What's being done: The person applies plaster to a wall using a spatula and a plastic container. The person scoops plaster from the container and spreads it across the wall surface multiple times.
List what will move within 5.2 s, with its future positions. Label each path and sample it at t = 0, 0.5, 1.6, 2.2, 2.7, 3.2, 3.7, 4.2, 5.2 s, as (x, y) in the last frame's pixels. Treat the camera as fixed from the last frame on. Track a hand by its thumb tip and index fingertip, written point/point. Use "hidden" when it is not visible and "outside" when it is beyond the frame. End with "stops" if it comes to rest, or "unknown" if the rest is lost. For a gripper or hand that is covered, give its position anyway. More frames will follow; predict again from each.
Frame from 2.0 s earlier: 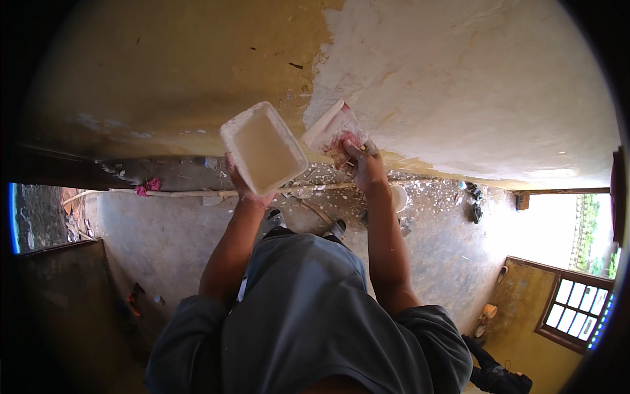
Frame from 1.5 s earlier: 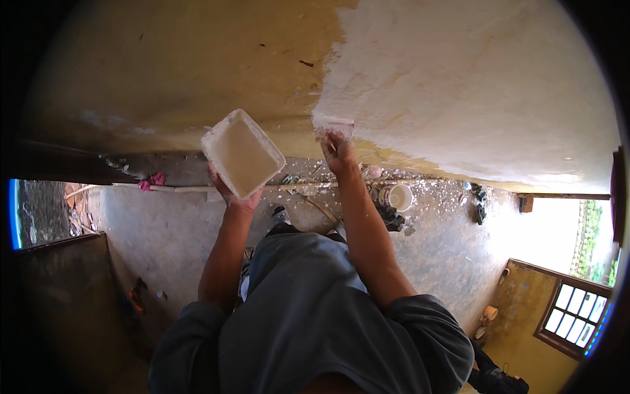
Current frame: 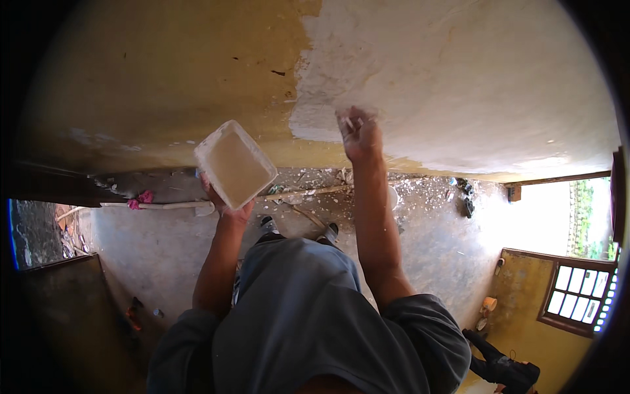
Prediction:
rectangular plastic plaster container: (235, 164) (244, 166) (245, 171) (245, 168) (238, 174) (229, 180) (236, 177) (232, 179) (239, 174)
red plaster-covered spatula: (356, 112) (396, 112) (399, 110) (476, 63) (329, 157) (335, 135) (363, 99) (308, 156) (355, 65)
left hand: (201, 174)/(221, 153) (209, 171)/(229, 151) (212, 177)/(234, 155) (212, 174)/(235, 152) (205, 179)/(227, 158) (197, 188)/(217, 167) (204, 183)/(223, 162) (199, 188)/(219, 166) (205, 181)/(225, 161)
right hand: (360, 109)/(355, 107) (392, 128)/(392, 122) (400, 108)/(402, 104) (488, 60)/(474, 55) (334, 161)/(336, 154) (333, 134)/(331, 131) (364, 100)/(367, 94) (311, 158)/(311, 154) (378, 64)/(369, 62)

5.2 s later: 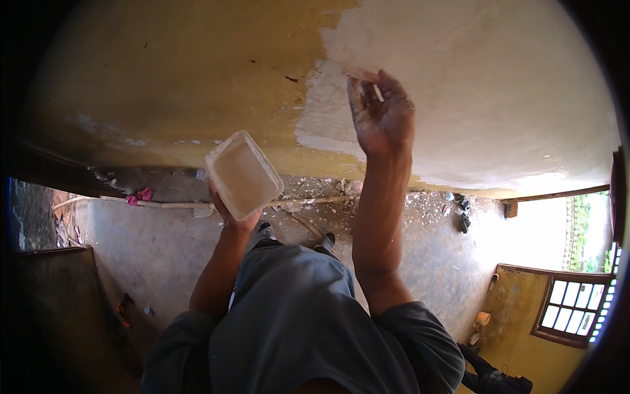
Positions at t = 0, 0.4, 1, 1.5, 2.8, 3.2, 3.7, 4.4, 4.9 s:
rectangular plastic plaster container: (244, 175) (243, 177) (243, 180) (258, 174) (255, 167) (254, 165) (252, 164) (248, 166) (255, 168)
red plaster-covered spatula: (364, 77) (397, 149) (356, 156) (358, 161) (428, 66) (404, 23) (493, 21) (384, 55) (501, 22)
left hand: (210, 180)/(232, 162) (210, 182)/(230, 163) (212, 184)/(233, 165) (227, 174)/(248, 158) (222, 168)/(245, 152) (220, 170)/(244, 150) (217, 169)/(239, 150) (216, 171)/(237, 153) (224, 167)/(245, 151)
right hand: (386, 77)/(377, 75) (398, 159)/(395, 154) (357, 160)/(360, 155) (355, 166)/(358, 161) (414, 96)/(415, 98) (381, 56)/(381, 42) (491, 41)/(498, 34) (370, 80)/(369, 58) (491, 29)/(494, 11)

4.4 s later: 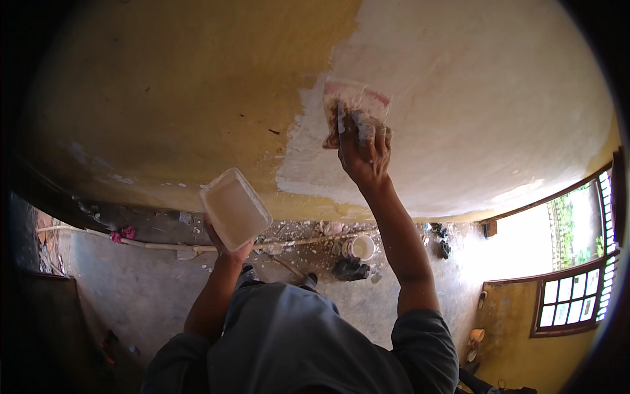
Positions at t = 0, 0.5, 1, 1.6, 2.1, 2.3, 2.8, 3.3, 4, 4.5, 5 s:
rectangular plastic plaster container: (235, 209) (242, 211) (254, 209) (281, 208) (293, 217) (290, 210) (275, 198) (267, 204) (273, 201) (267, 209) (268, 208)
red plaster-covered spatula: (354, 108) (449, 71) (351, 95) (294, 200) (300, 199) (314, 193) (350, 183) (413, 123) (447, 101) (474, 83) (500, 116)
left hand: (206, 212)/(226, 197) (214, 209)/(233, 195) (225, 204)/(246, 191) (252, 198)/(280, 184) (263, 200)/(289, 191) (259, 196)/(289, 186) (244, 189)/(269, 178) (238, 193)/(260, 183) (243, 188)/(267, 179) (238, 197)/(261, 187) (238, 198)/(264, 188)
right hand: (342, 131)/(342, 112) (441, 78)/(443, 62) (334, 113)/(340, 96) (297, 199)/(308, 185) (299, 199)/(303, 189) (317, 190)/(318, 184) (362, 183)/(361, 176) (423, 120)/(421, 120) (523, 39)/(517, 34) (457, 107)/(471, 91) (497, 127)/(506, 124)

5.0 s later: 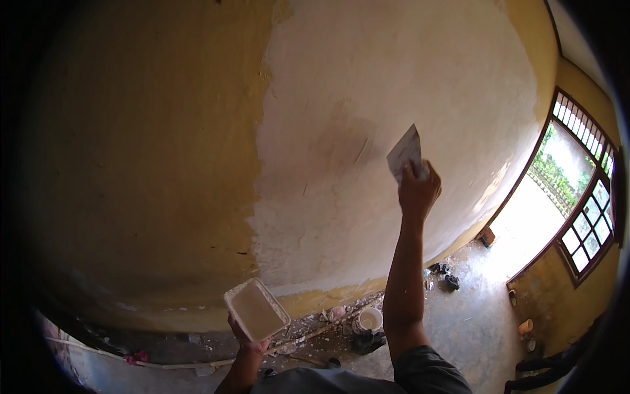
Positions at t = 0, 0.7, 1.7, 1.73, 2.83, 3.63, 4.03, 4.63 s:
red plaster-covered spatula: (407, 158) (353, 162) hidden hidden (359, 185) (332, 152) (325, 149) (363, 201)
right hand: (407, 169)/(415, 160) (350, 173)/(352, 167) (356, 55)/(347, 53) (349, 57)/(340, 56) (358, 205)/(354, 189) (325, 173)/(332, 161) (324, 179)/(315, 169) (365, 219)/(358, 209)

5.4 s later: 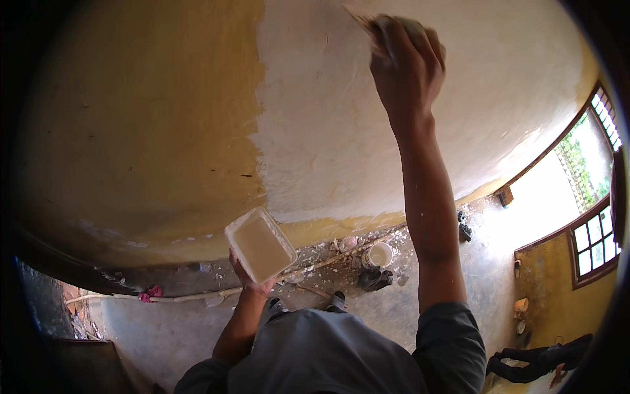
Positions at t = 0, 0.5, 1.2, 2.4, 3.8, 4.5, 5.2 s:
rectangular plastic plaster container: (261, 245) (262, 246) (255, 247) (285, 246) (251, 243) (253, 246) (253, 248)
red plaster-covered spatula: (364, 24) (340, 126) (367, 56) (280, 230) (313, 182) (343, 127) (390, 115)
left hand: (232, 246)/(250, 231) (234, 246)/(253, 231) (227, 249)/(244, 233) (250, 239)/(276, 223) (221, 242)/(240, 228) (225, 245)/(244, 231) (223, 249)/(243, 235)
right hand: (373, 32)/(378, 27) (336, 152)/(334, 137) (370, 71)/(372, 64) (276, 237)/(287, 218) (311, 204)/(314, 190) (343, 148)/(348, 143) (385, 127)/(392, 121)

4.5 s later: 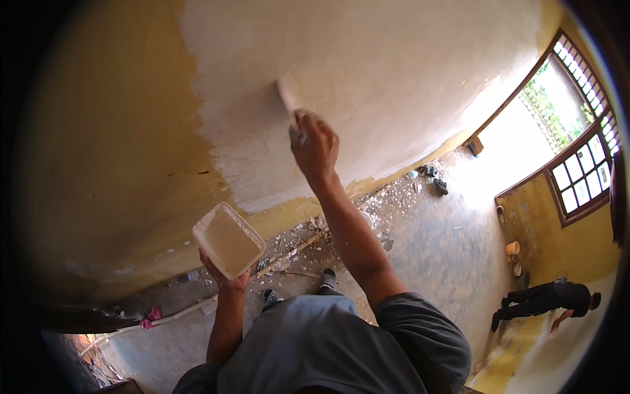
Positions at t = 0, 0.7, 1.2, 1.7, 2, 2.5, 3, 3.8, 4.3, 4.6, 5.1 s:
rectangular plastic plaster container: (228, 241) (229, 244) (228, 243) (230, 240) (232, 239) (232, 239) (229, 244) (228, 248) (221, 252) stops
red plaster-covered spatula: (290, 101) (337, 80) (330, 146) (296, 132) (320, 174) (313, 171) (331, 153) (342, 152) (321, 165) (266, 168) (296, 49)
left hand: (200, 247)/(216, 229) (200, 252)/(216, 233) (201, 250)/(216, 232) (202, 246)/(217, 227) (204, 242)/(219, 224) (203, 247)/(219, 228) (201, 254)/(218, 234) (201, 255)/(216, 235) (195, 263)/(209, 241) stops
right hand: (294, 123)/(299, 117) (333, 93)/(340, 85) (330, 138)/(326, 143) (291, 152)/(286, 134) (316, 177)/(321, 171) (309, 170)/(311, 165) (328, 155)/(334, 150) (324, 155)/(334, 150) (323, 161)/(328, 158) (277, 178)/(277, 166) (294, 56)/(285, 45)

